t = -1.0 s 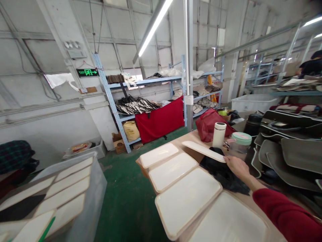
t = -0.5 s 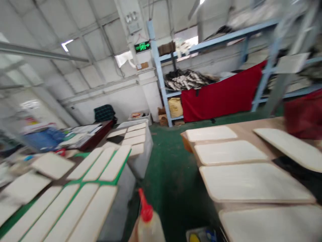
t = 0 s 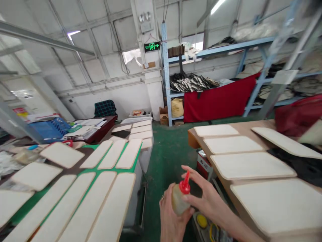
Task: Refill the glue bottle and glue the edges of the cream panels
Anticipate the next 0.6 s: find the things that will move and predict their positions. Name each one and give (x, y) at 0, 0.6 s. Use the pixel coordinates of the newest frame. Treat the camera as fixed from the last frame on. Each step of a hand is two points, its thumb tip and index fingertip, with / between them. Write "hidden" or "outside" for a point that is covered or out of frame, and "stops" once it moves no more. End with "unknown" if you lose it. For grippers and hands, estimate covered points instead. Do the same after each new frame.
translucent plastic glue bottle: (180, 200) outside
red nozzle cap: (185, 185) (184, 233)
left hand: (189, 208)/(174, 185) outside/(166, 220)
right hand: (181, 196)/(180, 180) outside

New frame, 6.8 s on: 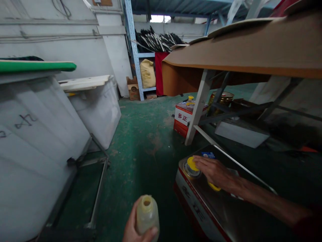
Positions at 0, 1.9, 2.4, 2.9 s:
translucent plastic glue bottle: (147, 218) hidden hidden (143, 229)
yellow can cap: (193, 163) outside (219, 136) (164, 167)
right hand: (201, 167)/(191, 167) outside (220, 133)/(219, 134) (167, 174)/(164, 159)

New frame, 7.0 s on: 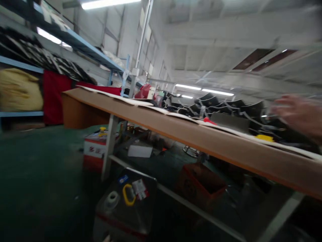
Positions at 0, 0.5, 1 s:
translucent plastic glue bottle: hidden outside (140, 241)

